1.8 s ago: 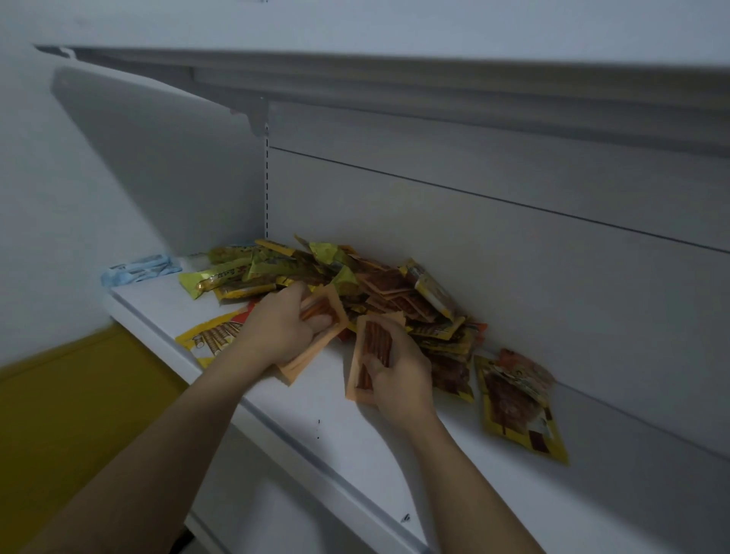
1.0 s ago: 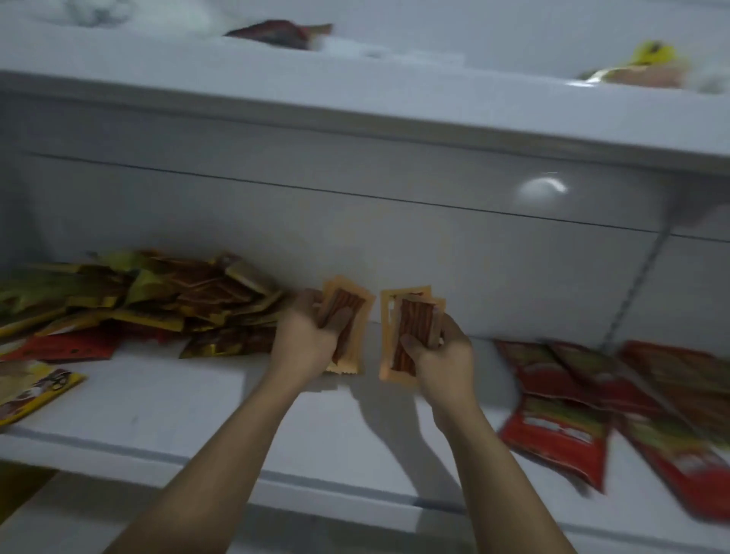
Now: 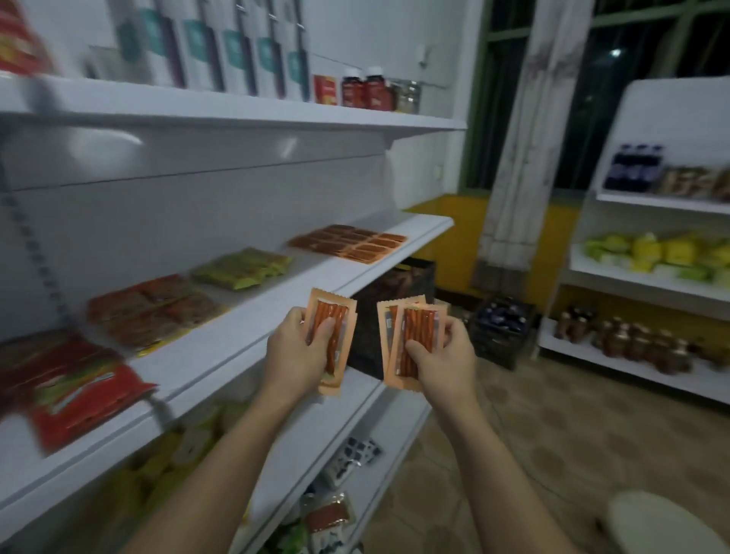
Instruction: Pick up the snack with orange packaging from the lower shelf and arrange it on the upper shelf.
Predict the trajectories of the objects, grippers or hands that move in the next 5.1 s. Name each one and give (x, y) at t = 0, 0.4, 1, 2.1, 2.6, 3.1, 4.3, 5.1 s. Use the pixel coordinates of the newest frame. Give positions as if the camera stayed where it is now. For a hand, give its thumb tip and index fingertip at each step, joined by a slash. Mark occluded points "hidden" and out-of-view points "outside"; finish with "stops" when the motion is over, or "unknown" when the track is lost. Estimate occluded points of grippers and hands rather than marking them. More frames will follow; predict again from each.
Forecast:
bunch of orange snack packets: (328, 338) (408, 298) (409, 255) (340, 240) (339, 243) (336, 222) (356, 258) (365, 256)
bunch of orange snack packets: (413, 343) (461, 305) (444, 253) (377, 225) (355, 233) (357, 226) (377, 249) (375, 252)
left hand: (335, 313)/(328, 323) (410, 279)/(404, 284) (412, 241)/(401, 240) (350, 219)/(337, 228) (342, 225)/(325, 229) (344, 204)/(337, 203) (366, 246)/(358, 237) (387, 250)/(371, 249)
right hand: (417, 337)/(429, 320) (459, 295)/(467, 282) (442, 244)/(447, 235) (382, 218)/(379, 213) (359, 227)/(358, 225) (361, 217)/(364, 217) (381, 230)/(373, 230) (386, 249)/(373, 242)

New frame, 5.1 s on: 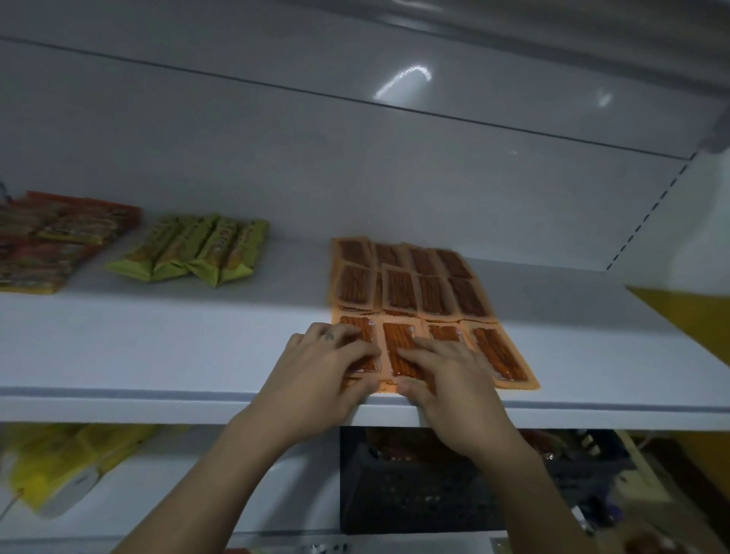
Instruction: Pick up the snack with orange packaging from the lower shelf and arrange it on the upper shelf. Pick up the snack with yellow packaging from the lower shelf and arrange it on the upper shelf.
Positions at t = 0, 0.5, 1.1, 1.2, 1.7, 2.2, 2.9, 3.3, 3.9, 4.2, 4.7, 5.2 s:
bunch of orange snack packets: (357, 346) (355, 350) (355, 350) (355, 350) (355, 350) (355, 350) (396, 353) (366, 342) (368, 346) (368, 346) hidden hidden
bunch of orange snack packets: (403, 350) (399, 352) (399, 352) (399, 352) (399, 352) (399, 352) (454, 353) (413, 352) (413, 352) (413, 352) hidden hidden
left hand: (381, 377)/(379, 343) (359, 293)/(360, 277) (370, 300)/(360, 288) (372, 300)/(361, 281) (384, 298)/(361, 279) (432, 305)/(421, 285) (447, 359)/(427, 328) (435, 373)/(437, 338) (363, 354)/(341, 317) (165, 374)/(147, 333) outside outside
right hand: (395, 372)/(393, 332) (396, 286)/(390, 267) (394, 304)/(385, 291) (397, 300)/(388, 289) (441, 301)/(432, 284) (465, 302)/(455, 288) (466, 347)/(453, 316) (490, 352)/(469, 328) (378, 322)/(372, 274) (186, 342)/(185, 276) outside outside

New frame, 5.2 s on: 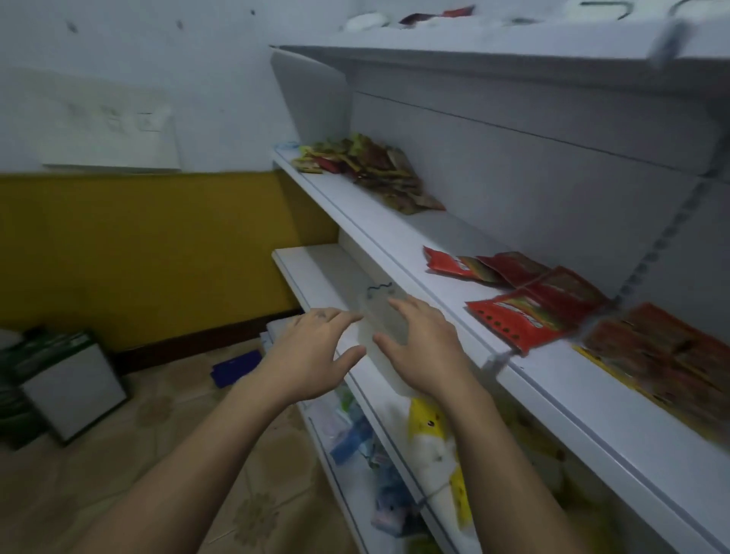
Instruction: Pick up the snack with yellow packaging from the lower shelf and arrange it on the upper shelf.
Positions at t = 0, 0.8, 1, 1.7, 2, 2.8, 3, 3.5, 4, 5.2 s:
yellow wafer stick packet: (307, 166) (307, 166) (307, 166) (308, 166) (323, 176) (334, 160) (349, 161) (359, 163) (350, 165) (349, 147)
yellow wafer stick packet: hidden hidden hidden (324, 149) (324, 149) (324, 149) (324, 149) (343, 159) (327, 163) (322, 141)
left hand: (369, 342)/(364, 306) (308, 201)/(307, 188) (305, 188)/(306, 175) (306, 161)/(305, 161) (313, 170)/(321, 173) (325, 148)/(323, 143) (331, 151)/(337, 151) (336, 169)/(342, 163) (324, 173)/(327, 172) (330, 152)/(338, 144)
right hand: (373, 328)/(388, 290) (320, 200)/(330, 184) (320, 186)/(330, 172) (317, 161)/(328, 155) (331, 161)/(338, 157) (333, 155)/(355, 148) (347, 152)/(368, 142) (361, 154)/(361, 153) (347, 158)/(351, 155) (345, 147)/(347, 131)

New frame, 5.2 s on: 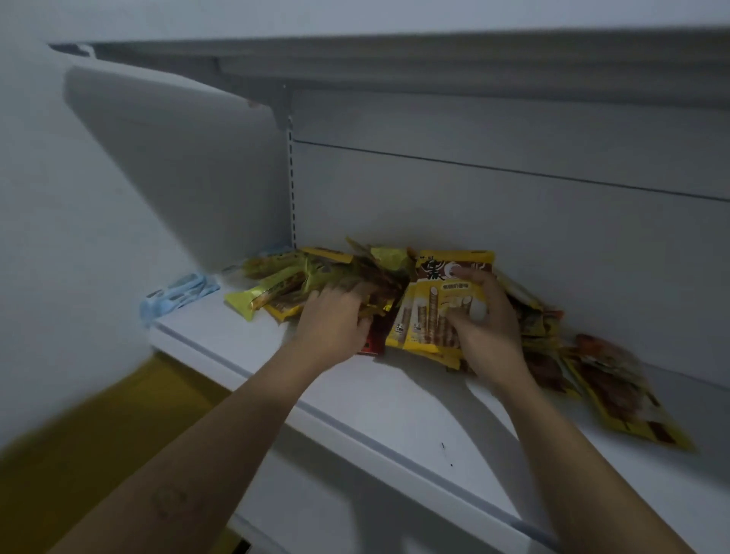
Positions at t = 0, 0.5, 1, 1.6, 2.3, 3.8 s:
yellow wafer stick packet: (447, 303) (410, 296) (402, 316) (393, 282) (390, 280) (610, 360)
yellow wafer stick packet: (405, 326) (375, 314) (380, 356) (379, 360) (381, 363) (557, 339)
yellow wafer stick packet: (372, 299) (352, 298) (328, 313) (367, 324) (364, 325) (575, 414)
yellow wafer stick packet: (287, 307) (287, 307) (287, 307) (287, 307) (316, 299) (531, 359)
left hand: (368, 311)/(374, 282) (355, 306)/(351, 295) (298, 320)/(304, 317) (353, 360)/(357, 341) (304, 303)/(298, 298) (562, 443)/(535, 342)
right hand: (452, 312)/(449, 271) (408, 300)/(404, 263) (399, 320)/(395, 286) (361, 318)/(385, 270) (370, 314)/(390, 267) (573, 426)/(688, 363)

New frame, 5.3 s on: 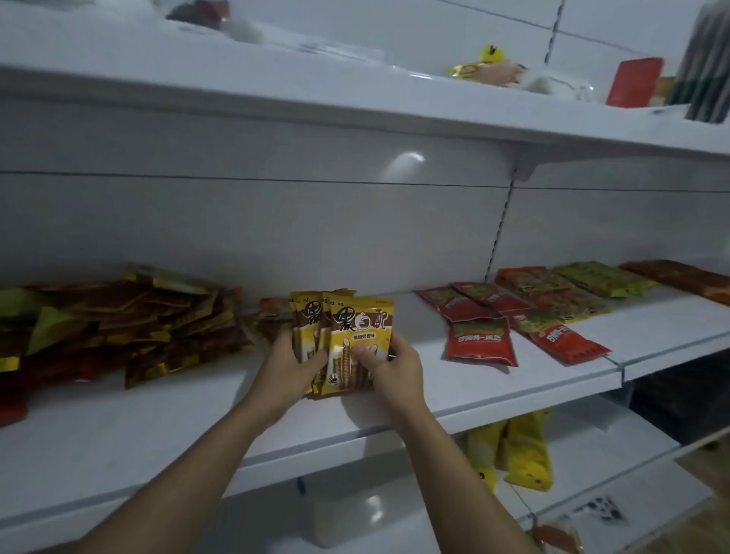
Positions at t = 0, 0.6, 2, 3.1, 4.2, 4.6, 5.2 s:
yellow wafer stick packet: (330, 340) (421, 329) (412, 300) stops
yellow wafer stick packet: (313, 342) (410, 329) (379, 307) stops
yellow wafer stick packet: (358, 344) (461, 327) hidden (452, 331) (461, 333) stops
yellow wafer stick packet: (299, 342) (399, 327) hidden (421, 348) (411, 349) stops
red snack bag: (480, 342) (480, 342) (480, 342) (480, 342) (498, 348) (501, 342) (507, 341)
red snack bag: (560, 338) (560, 338) (560, 338) (560, 338) (546, 334) (542, 342) (527, 341)
left hand: (333, 346)/(324, 321) (427, 327)/(411, 318) unknown
right hand: (359, 345)/(366, 334) (462, 323)/(466, 316) unknown

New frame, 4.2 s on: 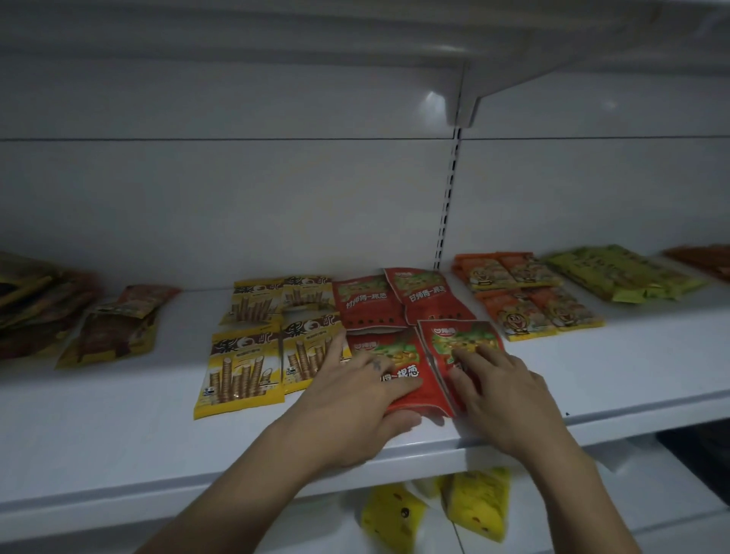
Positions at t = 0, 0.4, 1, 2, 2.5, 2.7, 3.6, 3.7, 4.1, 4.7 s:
yellow wafer stick packet: (21, 270) (21, 270) (21, 270) (21, 270) (21, 270) (21, 270) outside outside (4, 265) (92, 246)
red snack bag: (464, 356) (461, 367) (451, 361) (484, 348) stops
left hand: (422, 410)/(424, 368) (425, 388)/(419, 370) (425, 398)/(417, 361) (341, 345)/(337, 315) (83, 379)/(82, 347) (2, 395)/(12, 359) outside outside outside (22, 293)/outside
right hand: (453, 363)/(453, 345) (445, 364)/(454, 348) (432, 343)/(426, 325) (351, 329)/(350, 297) (131, 358)/(146, 316) (72, 371)/(97, 340) outside outside outside (3, 250)/(33, 261)

